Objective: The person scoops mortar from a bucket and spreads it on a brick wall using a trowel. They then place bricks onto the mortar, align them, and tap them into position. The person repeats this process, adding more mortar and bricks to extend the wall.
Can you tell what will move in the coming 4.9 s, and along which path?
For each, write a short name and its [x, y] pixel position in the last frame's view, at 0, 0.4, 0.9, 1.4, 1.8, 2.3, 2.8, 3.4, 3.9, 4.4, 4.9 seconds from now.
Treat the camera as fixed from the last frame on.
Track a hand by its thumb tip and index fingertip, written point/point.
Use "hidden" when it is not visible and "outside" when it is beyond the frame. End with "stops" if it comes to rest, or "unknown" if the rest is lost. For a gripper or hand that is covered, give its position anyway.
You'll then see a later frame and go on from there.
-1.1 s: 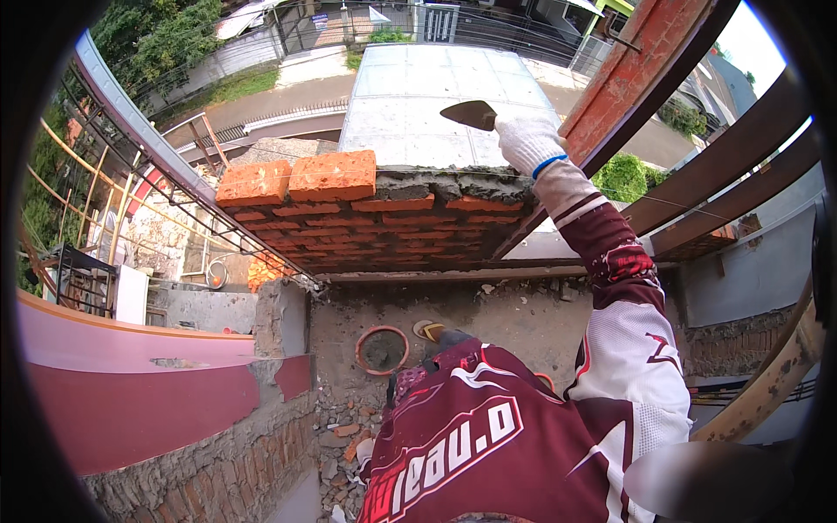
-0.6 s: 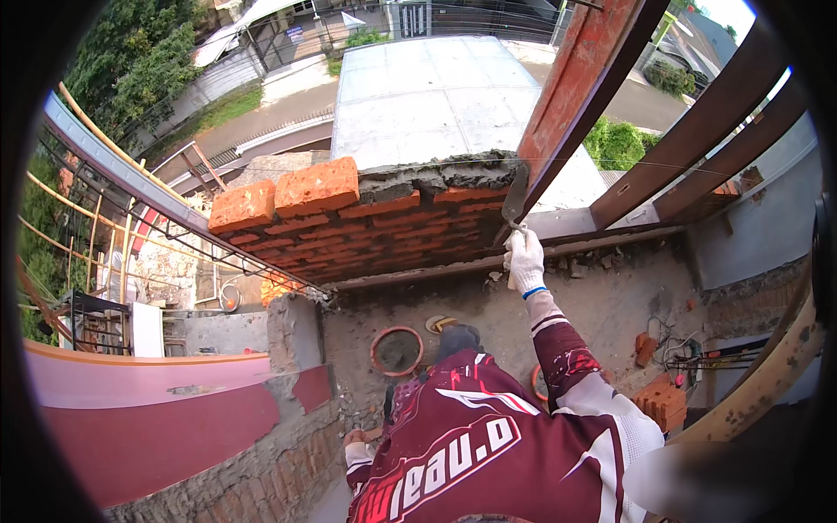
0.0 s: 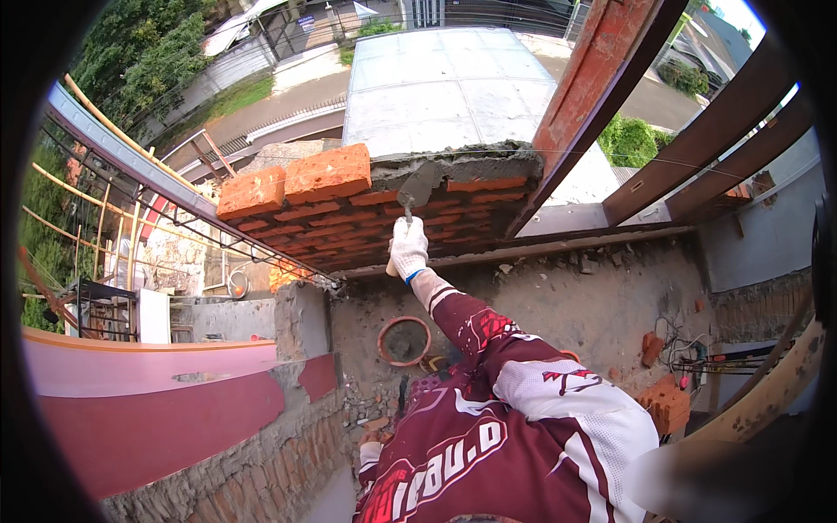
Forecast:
steel trowel with wooden handle: [416, 194] [371, 283] [483, 307] [424, 344] stops
whole red brick: hidden hidden [528, 446] [528, 446] [528, 446] [528, 446] [530, 451] [465, 350] [395, 231] [436, 129] [420, 165]
left hand: [365, 423]/[370, 426] [392, 428]/[397, 431] [512, 366]/[516, 380] [543, 346]/[548, 353] [529, 411]/[542, 406] [538, 440]/[532, 429] [534, 457]/[532, 451] [479, 369]/[475, 359] [448, 346]/[448, 334] [450, 437]/[457, 438] [449, 429]/[456, 430]
right hand: [399, 220]/[402, 223] [380, 305]/[389, 300] [470, 317]/[474, 315] [446, 323]/[449, 318] [485, 290]/[482, 285] [501, 278]/[497, 272] [493, 292]/[489, 293] [452, 332]/[458, 347] [405, 207]/[390, 226] [436, 141]/[416, 104] [428, 180]/[399, 141]

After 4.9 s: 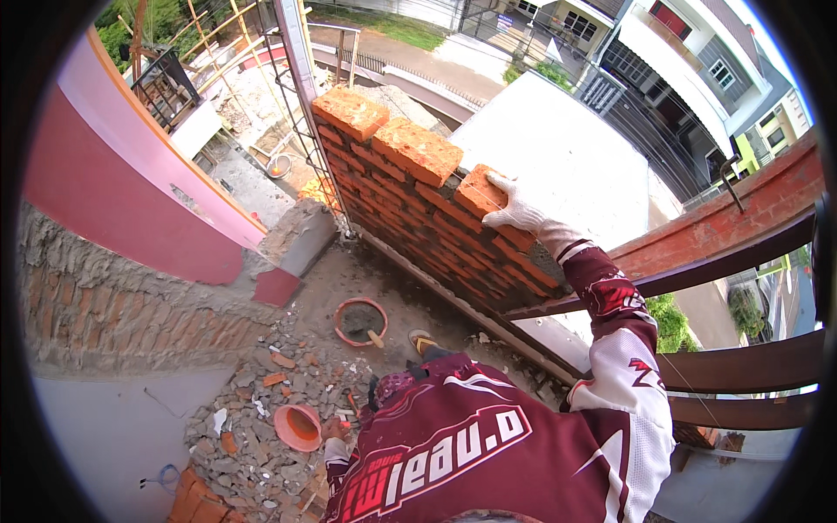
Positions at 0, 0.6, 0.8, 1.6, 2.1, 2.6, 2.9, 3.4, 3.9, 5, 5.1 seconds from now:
red half brick: [387, 423] [387, 423] [387, 423] [387, 423] [387, 423] [388, 424] [395, 425] [432, 345] [539, 296] [557, 257] [557, 257]
left hand: [333, 413]/[337, 419] [343, 408]/[345, 415] [343, 415]/[345, 420] [426, 401]/[415, 420] [447, 416]/[447, 427] [393, 413]/[386, 438] [396, 421]/[394, 437] [452, 358]/[414, 332] [486, 337]/[473, 283] [407, 271]/[407, 257] [433, 258]/[437, 242]
right hand: [491, 223]/[496, 175] [494, 210]/[497, 173] [502, 216]/[503, 179] [407, 325]/[394, 307] [445, 323]/[443, 316] [474, 343]/[472, 336] [459, 376]/[458, 368] [441, 362]/[448, 352] [546, 319]/[546, 314] [544, 300]/[544, 299] [534, 305]/[536, 304]

